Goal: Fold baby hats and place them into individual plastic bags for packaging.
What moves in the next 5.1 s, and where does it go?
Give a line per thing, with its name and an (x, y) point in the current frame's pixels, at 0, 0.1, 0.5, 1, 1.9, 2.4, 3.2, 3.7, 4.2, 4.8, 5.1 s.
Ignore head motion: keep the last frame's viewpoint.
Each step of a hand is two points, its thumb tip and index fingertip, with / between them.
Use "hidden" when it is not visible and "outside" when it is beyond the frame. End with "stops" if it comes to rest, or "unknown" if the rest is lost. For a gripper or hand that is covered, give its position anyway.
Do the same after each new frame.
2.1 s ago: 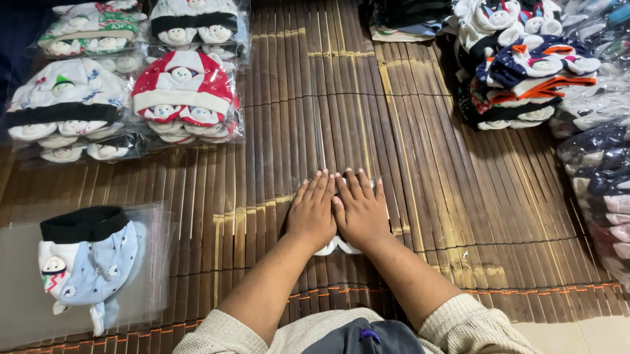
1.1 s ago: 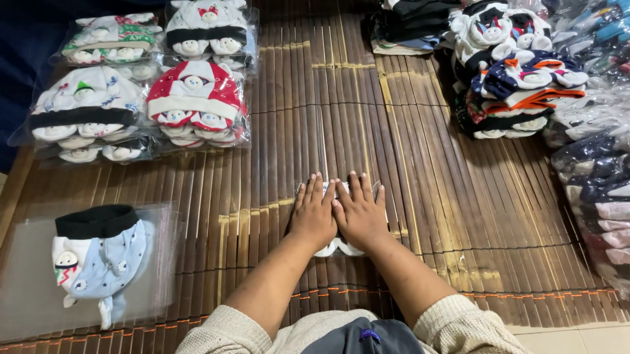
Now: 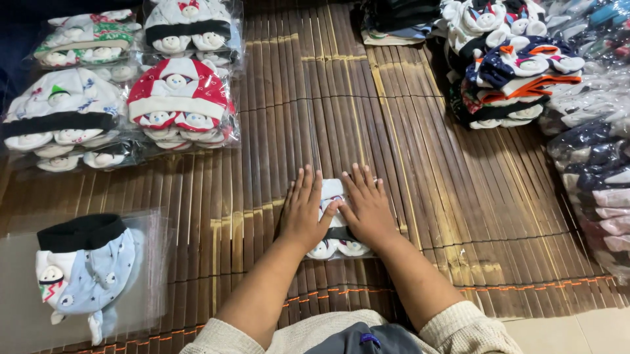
bagged white baby hat set with black brim: (335, 217) (335, 217) (335, 217) (335, 217) (334, 218) (324, 216) (190, 79) (189, 79) (182, 84) stops
left hand: (337, 204)/(320, 172) (338, 206)/(316, 174) (336, 204)/(315, 174) (281, 187)/(287, 165) (291, 230)/(308, 229) (294, 225)/(293, 213) (146, 76)/(147, 66) (210, 135)/(206, 84) (208, 140)/(202, 88) (205, 133)/(197, 84) (266, 163)/(266, 136)
right hand: (339, 205)/(343, 176) (339, 207)/(343, 176) (335, 207)/(342, 173) (341, 223)/(342, 174) (346, 258)/(334, 220) (343, 265)/(334, 223) (342, 236)/(348, 203) stops

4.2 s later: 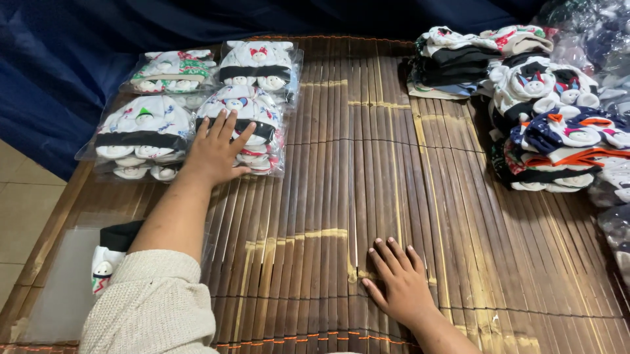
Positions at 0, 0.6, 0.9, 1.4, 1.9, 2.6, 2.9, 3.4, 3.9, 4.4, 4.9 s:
navy and white baby hat with ears and orange trim: (574, 144) (574, 144) (574, 144) (574, 144) (574, 144) (567, 122) (575, 112) (531, 77) (363, 190) (364, 232) (357, 241)
navy and white baby bootie with orange cuff: (559, 132) (559, 132) (559, 132) (559, 132) (559, 132) (556, 117) (562, 104) (526, 68) (343, 193) (352, 238) (350, 259)
navy and white baby bootie with orange cuff: (607, 130) (607, 130) (607, 130) (607, 130) (607, 130) (587, 116) (595, 106) (560, 63) (381, 190) (385, 238) (378, 253)
left hand: (249, 169)/(251, 123) (248, 163)/(248, 121) (299, 197)/(303, 174) (367, 240)/(359, 213) (364, 244)/(357, 216) (365, 249)/(357, 221) (366, 250)/(359, 219) (367, 247)/(359, 219) (366, 248)/(354, 219) (331, 235)/(336, 238) (365, 284)/(353, 249)
right hand: (365, 281)/(374, 248) (365, 281)/(374, 248) (364, 282)/(373, 249) (391, 272)/(393, 239) (555, 181)/(572, 143) (595, 135)/(592, 114) (610, 120)/(609, 105) (552, 87)/(561, 67) (360, 207)/(360, 183) (371, 269)/(365, 242) (372, 281)/(377, 247)

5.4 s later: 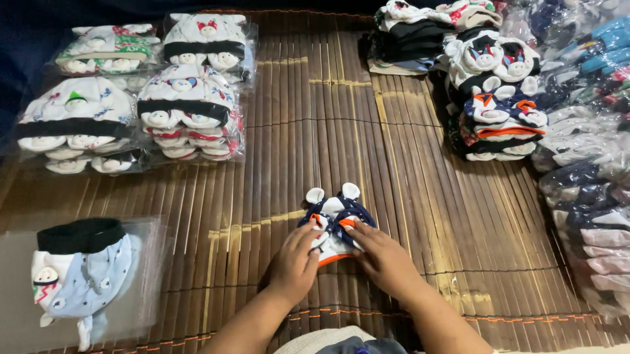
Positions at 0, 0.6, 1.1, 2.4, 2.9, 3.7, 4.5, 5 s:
navy and white baby hat with ears and orange trim: (335, 227) (335, 227) (335, 227) (335, 227) (340, 222) (351, 222) (349, 231) (358, 199)
navy and white baby bootie with orange cuff: (314, 229) (281, 227) stops
navy and white baby bootie with orange cuff: (351, 226) (391, 222) (394, 224) (403, 227) stops
left hand: (316, 252)/(321, 231) (283, 255)/(296, 228) (277, 240)/(278, 223) (287, 251)/(279, 224) (333, 246)/(335, 227) (349, 247)/(338, 212) (334, 237)/(344, 219) (309, 194)/(327, 161)
right hand: (356, 256)/(350, 229) (403, 251)/(386, 223) (381, 260)/(371, 236) (296, 256)/(293, 229) (344, 264)/(343, 248) (353, 256)/(353, 251) (372, 238)/(367, 225) (400, 206)/(388, 176)

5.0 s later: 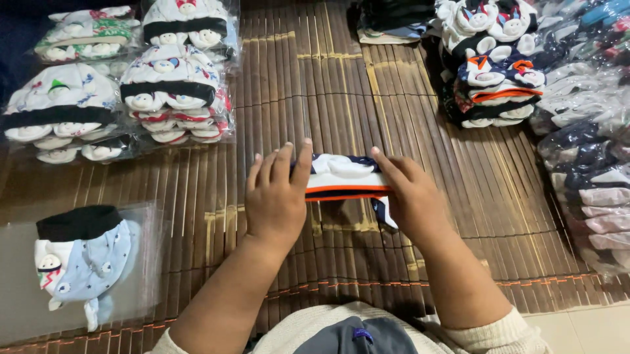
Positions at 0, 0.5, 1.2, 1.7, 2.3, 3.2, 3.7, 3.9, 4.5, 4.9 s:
navy and white baby hat with ears and orange trim: (342, 178) (332, 205) stops
navy and white baby bootie with orange cuff: (388, 212) (388, 212) (388, 212) (396, 204) (394, 199) (405, 205) (416, 203) (428, 205) (434, 201) (396, 206)
left hand: (295, 176)/(310, 140) (313, 228)/(330, 205) (309, 231)/(329, 213) (322, 236)/(337, 211) (337, 234)/(341, 208) (334, 231)/(337, 216) (336, 231)/(337, 215) (337, 229)/(341, 214) (338, 224)/(342, 221) (342, 214)/(344, 203)
right hand: (388, 184)/(374, 153) (349, 236)/(335, 212) (355, 255)/(342, 222) (393, 241)/(394, 210) (395, 228)/(390, 204) (408, 224)/(416, 201) (424, 212)/(428, 205) (441, 207)/(442, 207) (453, 201)/(451, 195) (400, 231)/(406, 204)

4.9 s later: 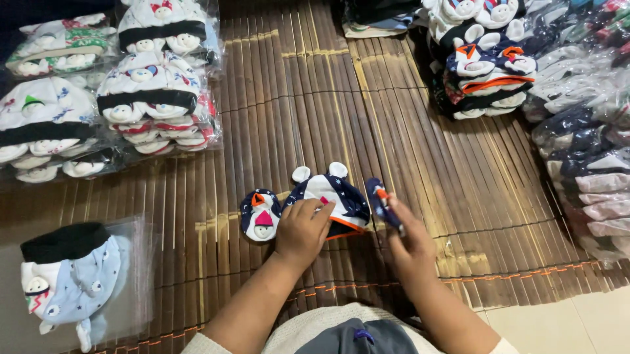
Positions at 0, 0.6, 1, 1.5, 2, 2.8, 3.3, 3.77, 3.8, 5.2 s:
navy and white baby hat with ears and orange trim: (324, 205) (327, 199) (326, 200) (329, 201) stops
navy and white baby bootie with orange cuff: (384, 205) (336, 216) (351, 222) (358, 221) hidden hidden hidden (354, 236) stops
left hand: (332, 215)/(333, 204) (316, 206)/(320, 191) (330, 215)/(336, 199) (339, 224)/(344, 214) (350, 223)/(352, 221) (338, 240)/(338, 231) (338, 241)/(338, 229) (337, 241)/(338, 230) (336, 241)/(337, 230) (315, 224)/(321, 220)
right hand: (391, 229)/(394, 201) (334, 257)/(322, 236) (340, 252)/(335, 233) (343, 247)/(340, 227) (354, 229)/(352, 222) (353, 232)/(347, 230) (355, 229)/(350, 224) (372, 222)/(371, 212) (373, 221)/(372, 211) (371, 222)/(367, 213)

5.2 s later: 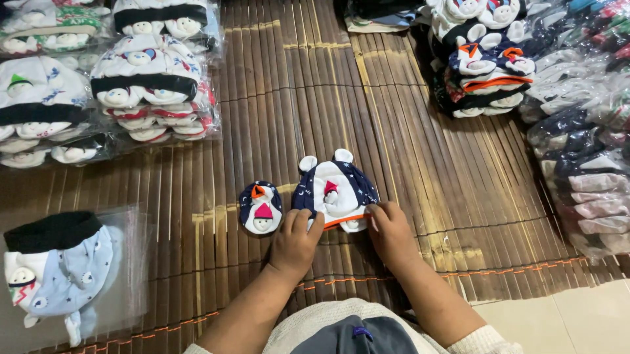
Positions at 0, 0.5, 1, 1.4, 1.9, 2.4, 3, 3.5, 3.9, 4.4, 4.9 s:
navy and white baby bootie with orange cuff: (260, 207) (260, 207) (260, 207) (260, 207) (254, 206) (259, 199) (351, 183) (352, 202) (354, 202) (382, 194) (331, 215)
left hand: (315, 216)/(321, 213) (315, 223)/(322, 208) (313, 229)/(324, 207) (312, 233)/(319, 210) (327, 226)/(330, 210) (323, 232)/(327, 208) (316, 231)/(324, 217) (312, 231)/(321, 211) (311, 229)/(314, 221) (316, 221)/(315, 227) (304, 221)/(316, 209)
right hand: (370, 216)/(367, 207) (368, 226)/(369, 217) (330, 223)/(327, 193) (330, 216)/(325, 194) (256, 232)/(246, 212) (274, 223)/(266, 201) (361, 208)/(358, 183) (358, 234)/(356, 205) (354, 232)/(358, 202) (395, 208)/(398, 199) (333, 243)/(319, 231)

